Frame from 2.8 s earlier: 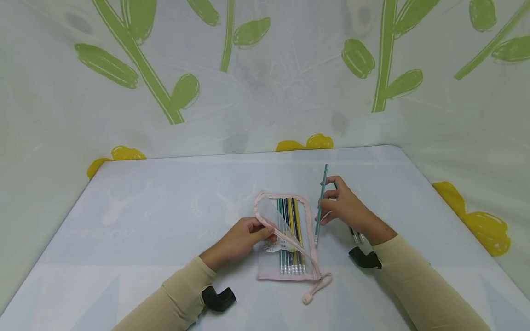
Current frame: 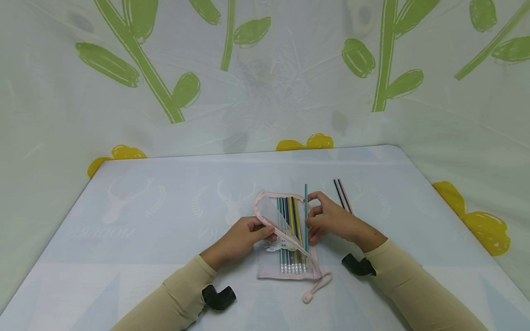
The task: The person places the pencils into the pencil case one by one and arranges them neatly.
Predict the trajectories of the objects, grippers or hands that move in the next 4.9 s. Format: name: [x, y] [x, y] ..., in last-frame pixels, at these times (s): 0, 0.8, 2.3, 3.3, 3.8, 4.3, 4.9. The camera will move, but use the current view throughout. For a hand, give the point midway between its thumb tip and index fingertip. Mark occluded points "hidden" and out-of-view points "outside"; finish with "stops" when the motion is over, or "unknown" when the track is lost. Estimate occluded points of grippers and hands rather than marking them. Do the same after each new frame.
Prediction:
teal striped pencil: [306, 224] [305, 227] [302, 235] stops
right hand: [304, 211] [304, 205] [297, 216] [334, 196] stops

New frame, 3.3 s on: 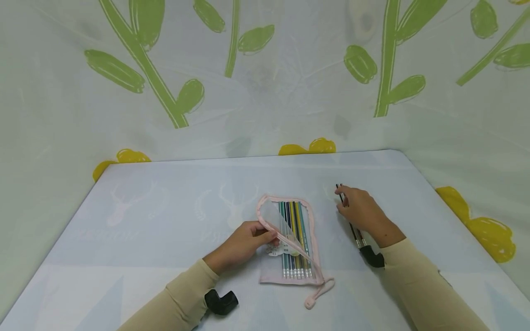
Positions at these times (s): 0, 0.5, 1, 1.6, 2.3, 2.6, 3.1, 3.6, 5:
dark green striped pencil: [347, 216] [347, 216] [346, 217] [345, 219] [336, 210] [328, 212] [318, 219] [313, 222] [301, 235]
right hand: [336, 201] [339, 203] [339, 200] [338, 202] [333, 191] [325, 193] [314, 201] [308, 218] [299, 230]

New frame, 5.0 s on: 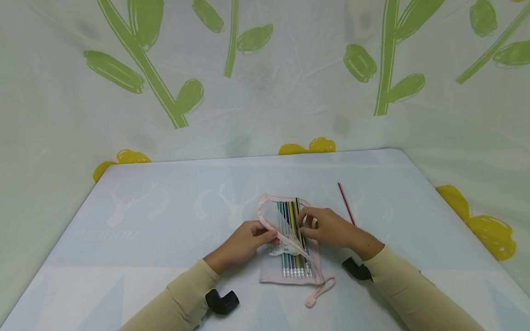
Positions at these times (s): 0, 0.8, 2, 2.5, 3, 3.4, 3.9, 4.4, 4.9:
red striped pencil: [350, 214] [350, 214] [351, 215] [350, 216] [349, 216] [343, 213] [333, 214] [324, 217] [319, 221]
right hand: [300, 230] [325, 208] [342, 205] [342, 204] [342, 202] [338, 196] [328, 197] [320, 202] [314, 206]

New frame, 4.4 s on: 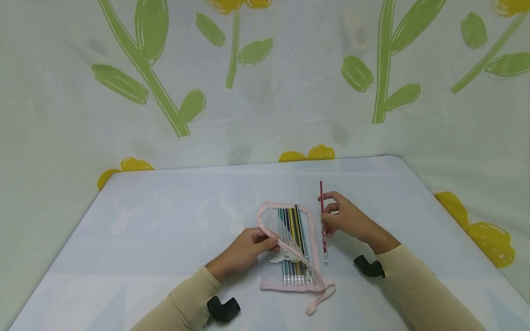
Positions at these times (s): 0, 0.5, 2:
red striped pencil: [324, 222] [318, 226] [306, 239]
right hand: [319, 208] [314, 212] [300, 229]

